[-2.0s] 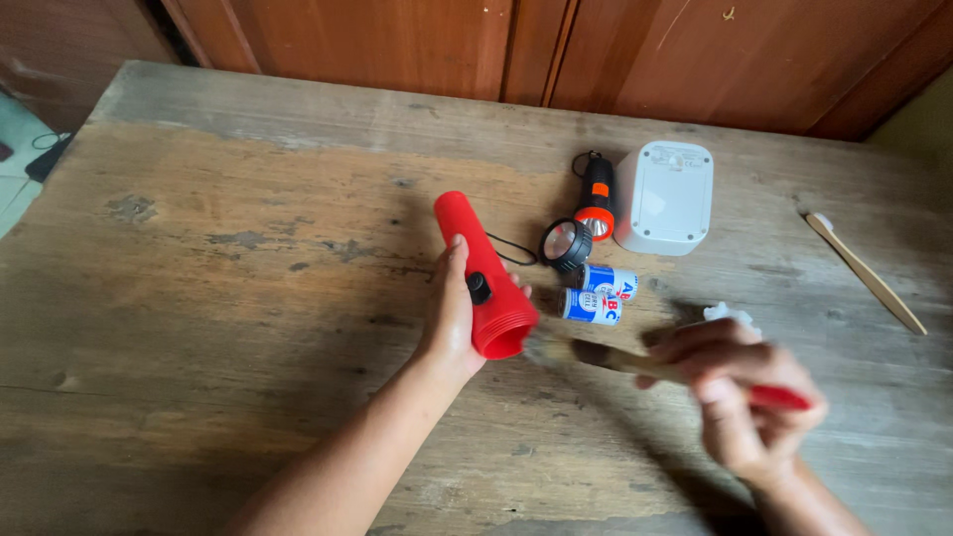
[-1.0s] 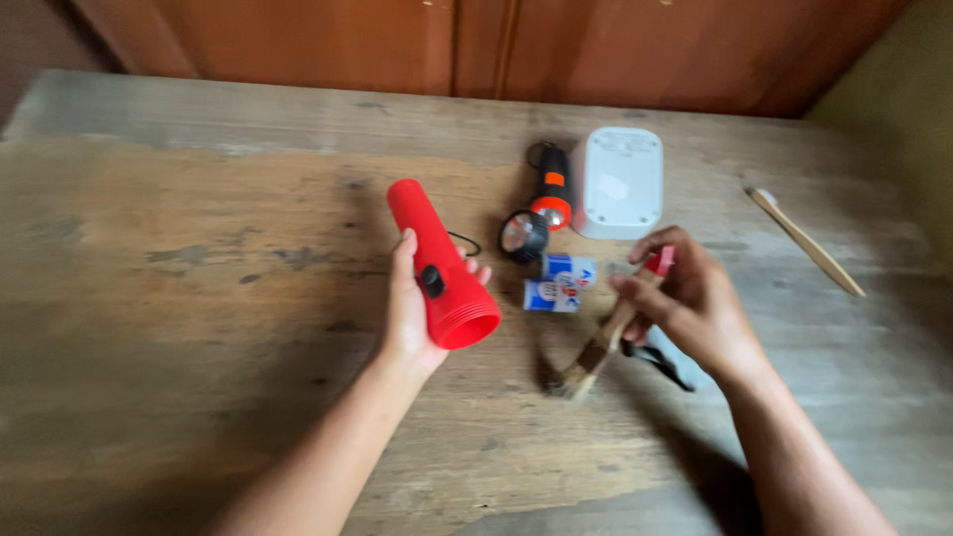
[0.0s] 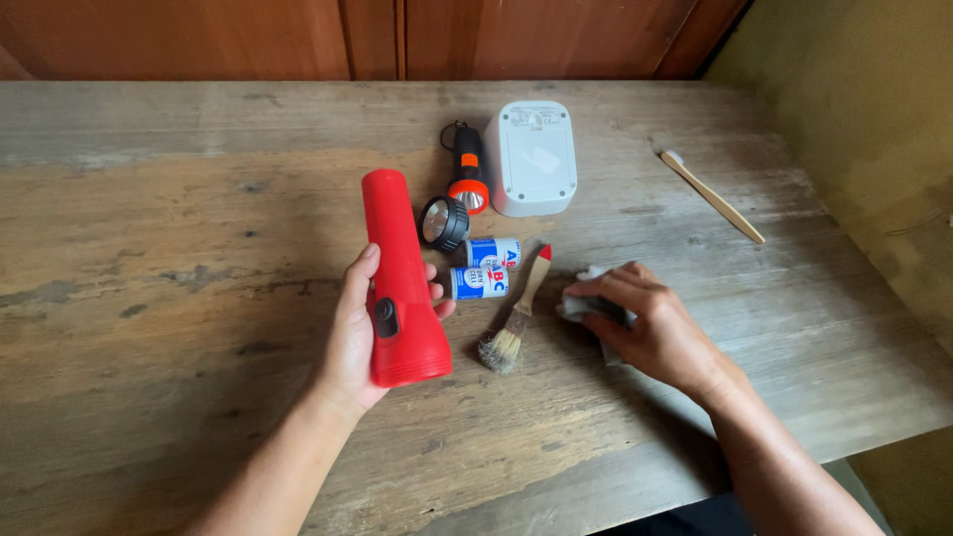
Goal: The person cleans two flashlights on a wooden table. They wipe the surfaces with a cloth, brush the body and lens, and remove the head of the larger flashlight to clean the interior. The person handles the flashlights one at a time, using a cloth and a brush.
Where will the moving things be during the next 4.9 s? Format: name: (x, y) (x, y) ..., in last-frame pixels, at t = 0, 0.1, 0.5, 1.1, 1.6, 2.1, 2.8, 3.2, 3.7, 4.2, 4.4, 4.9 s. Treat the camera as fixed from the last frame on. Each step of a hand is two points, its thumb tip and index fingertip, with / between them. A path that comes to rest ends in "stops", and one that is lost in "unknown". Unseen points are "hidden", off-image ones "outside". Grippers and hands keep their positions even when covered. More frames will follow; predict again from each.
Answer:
large red flashlight body: (399, 283) (400, 282) (414, 294) (424, 287) (452, 321) (460, 328) (437, 321) (440, 317) (438, 324) (436, 318) (448, 332) (447, 336)
grey cloth: (599, 313) (604, 313) (520, 325) (400, 389) (432, 316) (475, 260) (414, 396) (416, 379) (415, 388) (409, 404) (451, 303) (464, 294)
left hand: (368, 248)/(415, 258) (369, 251)/(418, 259) (387, 268)/(412, 242) (407, 268)/(424, 232) (434, 290)/(462, 258) (441, 295)/(479, 284) (425, 285)/(460, 261) (421, 282)/(453, 245) (429, 286)/(455, 247) (422, 275)/(451, 248) (431, 284)/(466, 265) (437, 289)/(469, 297)
right hand: (591, 324)/(573, 290) (599, 315)/(581, 280) (561, 298)/(542, 264) (454, 359)/(445, 333) (479, 287)/(478, 256) (505, 252)/(506, 229) (452, 385)/(444, 353) (459, 360)/(459, 324) (452, 371)/(448, 340) (445, 387)/(445, 356) (489, 289)/(489, 264) (490, 277)/(495, 249)

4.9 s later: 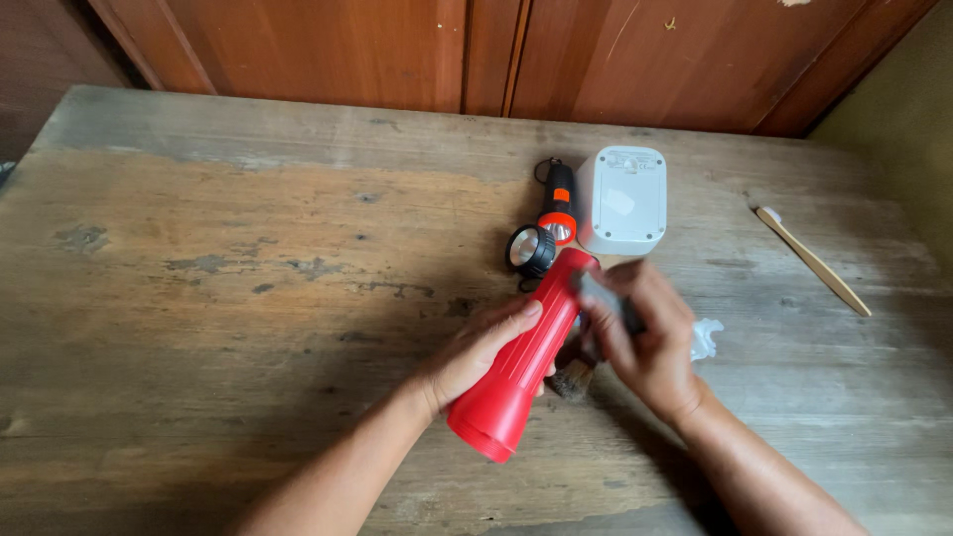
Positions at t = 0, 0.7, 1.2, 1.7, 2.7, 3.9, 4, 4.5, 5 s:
large red flashlight body: (530, 351) (522, 353) (523, 356) (521, 374) (516, 380) (511, 374) (502, 371) (511, 368) (537, 335)
grey cloth: (605, 301) (579, 341) (599, 303) (604, 310) (590, 326) (551, 357) (526, 399) (571, 328) (624, 314)
left hand: (530, 305)/(554, 319) (522, 304)/(552, 317) (525, 308)/(556, 323) (545, 314)/(568, 313) (545, 315)/(557, 338) (526, 281)/(549, 311) (522, 281)/(548, 299) (544, 288)/(565, 293) (584, 362)/(568, 293)
right hand: (582, 301)/(591, 276) (563, 342)/(570, 320) (582, 304)/(589, 292) (576, 312)/(593, 284) (562, 325)/(575, 293) (541, 371)/(537, 336) (520, 400)/(511, 363) (556, 332)/(559, 306) (598, 298)/(598, 279)

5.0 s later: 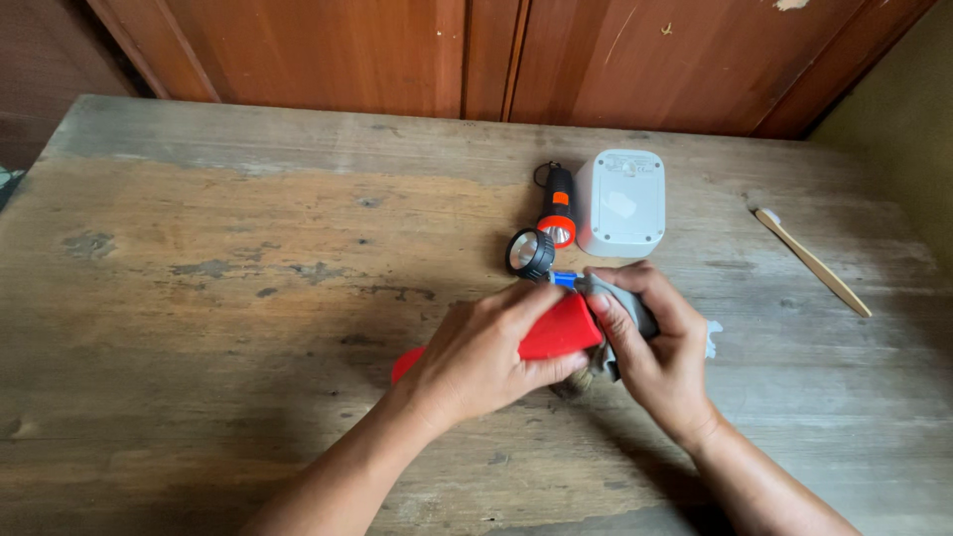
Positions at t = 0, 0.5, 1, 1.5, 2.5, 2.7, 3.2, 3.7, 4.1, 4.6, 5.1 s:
large red flashlight body: (536, 333) (491, 346) (503, 365) (502, 359) (471, 280) (481, 271) (492, 263) (489, 272) (483, 271) (487, 256) (473, 225)
grey cloth: (622, 313) (511, 410) (532, 361) (539, 341) (544, 331) (575, 322) (590, 323) (603, 305) (590, 315) (577, 332) (637, 297)
left hand: (582, 360)/(566, 292) (502, 261)/(514, 268) (503, 272)/(531, 296) (496, 266)/(530, 299) (490, 270)/(509, 282) (489, 271)/(514, 272) (515, 277)/(519, 259) (518, 278)/(520, 261) (503, 264)/(506, 265) (507, 264)/(503, 249) (484, 237)/(457, 206)
right hand: (596, 297)/(596, 278) (504, 416)/(498, 383) (527, 367)/(525, 339) (534, 347)/(533, 320) (562, 343)/(545, 305) (560, 313)/(558, 295) (579, 299)/(577, 286) (582, 300)/(589, 279) (579, 318)/(586, 292) (564, 313)/(571, 303) (616, 294)/(627, 284)

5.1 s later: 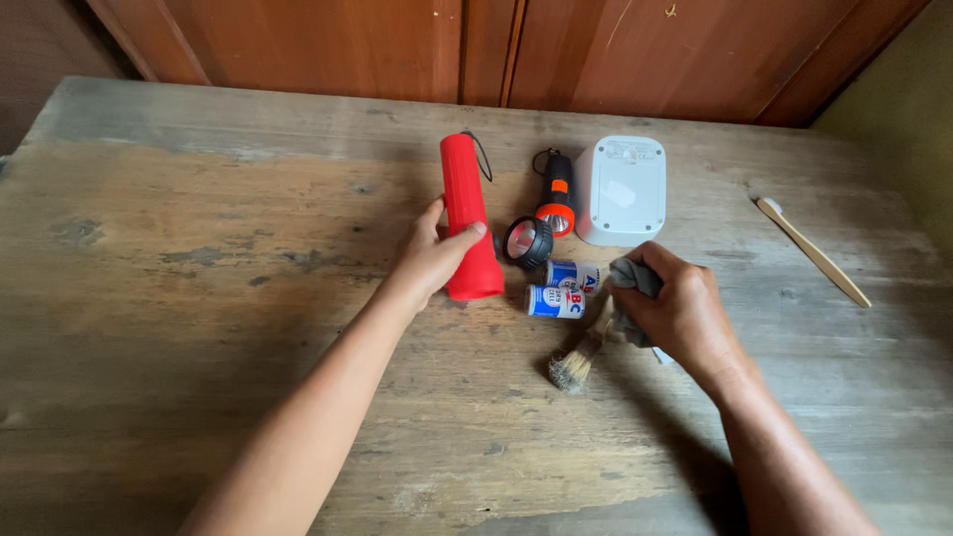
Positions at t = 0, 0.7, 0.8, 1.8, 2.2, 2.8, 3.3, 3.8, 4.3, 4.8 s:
large red flashlight body: (468, 216) (471, 231) (480, 229) (498, 216) stops
wooden paintbrush with red tip: (591, 339) (591, 339) (591, 339) (589, 334) (617, 332) (691, 264) (681, 294) (696, 278) (686, 268) (680, 279)
grey cloth: (633, 290) (649, 297) (648, 296) (680, 399) stops
black flashlight head with lens: (527, 243) (527, 243) (527, 243) (551, 249) (520, 275) (535, 298) (527, 287) (538, 288) (540, 299) (543, 312)
left hand: (479, 228)/(452, 197) (482, 229)/(439, 190) (495, 234)/(453, 188) (561, 292)/(544, 214) (538, 319)/(518, 238) (552, 343)/(531, 263) (535, 322)/(521, 267) (534, 327)/(531, 259) (539, 346)/(536, 257) (543, 359)/(548, 270)
right hand: (612, 288)/(624, 277) (630, 295)/(635, 277) (627, 297)/(636, 282) (588, 333)/(584, 321) (594, 336)/(613, 327) (669, 270)/(677, 246) (645, 311)/(656, 289) (656, 287)/(669, 269) (661, 266)/(663, 259) (649, 286)/(651, 273)

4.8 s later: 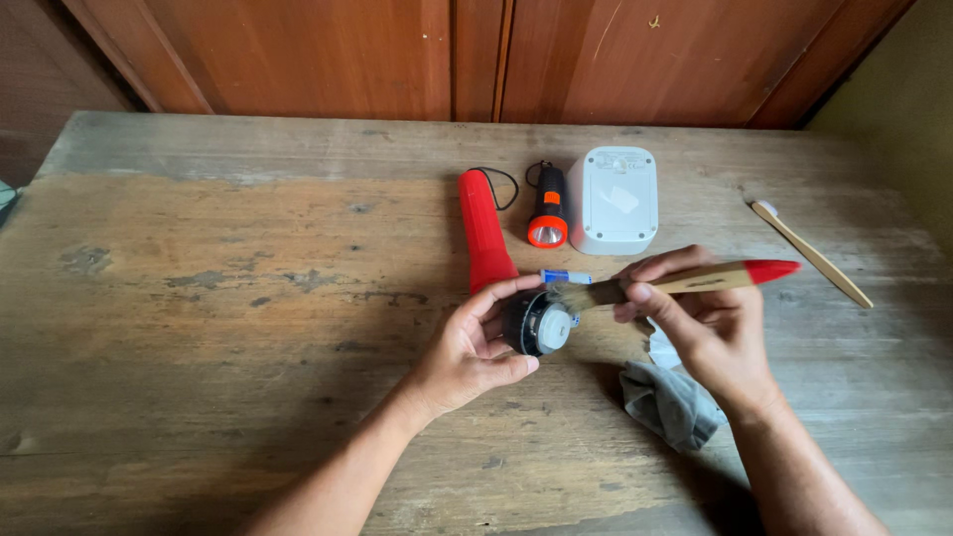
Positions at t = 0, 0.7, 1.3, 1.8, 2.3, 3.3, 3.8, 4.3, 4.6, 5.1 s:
wooden paintbrush with red tip: (670, 284) (686, 305) (673, 289) (670, 292) (669, 277) (659, 285) (682, 272) (660, 288) (655, 299) (671, 317)
black flashlight head with lens: (536, 323) (538, 328) (539, 320) (529, 316) (534, 326) (517, 305) (525, 307) (510, 296) stops
left hand: (537, 370)/(539, 281) (532, 370)/(540, 281) (539, 365)/(542, 276) (530, 355)/(537, 278) (527, 355)/(544, 290) (536, 337)/(512, 282) (516, 312)/(521, 287) (490, 291)/(512, 289) (488, 290)/(518, 293) (479, 288)/(519, 296)
right hand: (639, 293)/(640, 280) (648, 322)/(649, 313) (648, 301)/(642, 288) (647, 292)/(642, 284) (641, 280)/(642, 273) (643, 285)/(641, 275) (660, 267)/(659, 260) (633, 291)/(635, 281) (623, 305)/(622, 289) (633, 313)/(632, 300)

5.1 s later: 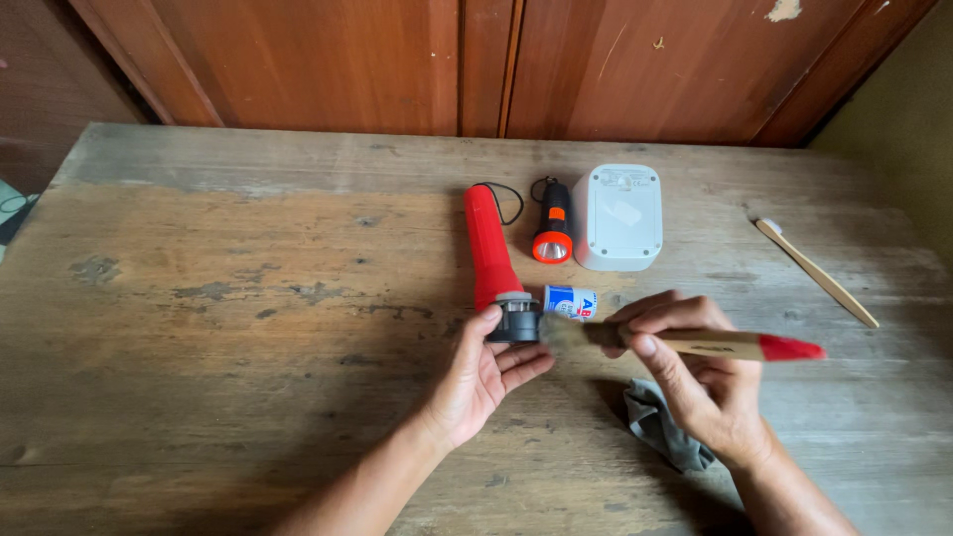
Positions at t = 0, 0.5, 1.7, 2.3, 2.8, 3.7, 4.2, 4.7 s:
wooden paintbrush with red tip: (682, 342) (610, 345) (599, 364) (597, 369) (599, 368) (663, 317) (671, 347) (661, 371)
black flashlight head with lens: (514, 319) (513, 325) (530, 346) stops
left hand: (489, 307)/(528, 314) (484, 311)/(535, 320) (521, 371)/(529, 317) (519, 372)/(531, 321) (517, 375)/(534, 323) (502, 338)/(544, 324) (505, 341)/(537, 328) (516, 344)/(534, 325)
right hand: (644, 338)/(643, 325) (590, 351)/(587, 340) (573, 358)/(567, 352) (561, 371)/(566, 368) (569, 367)/(579, 369) (650, 307)/(622, 328) (636, 327)/(615, 342) (619, 364)/(609, 366)

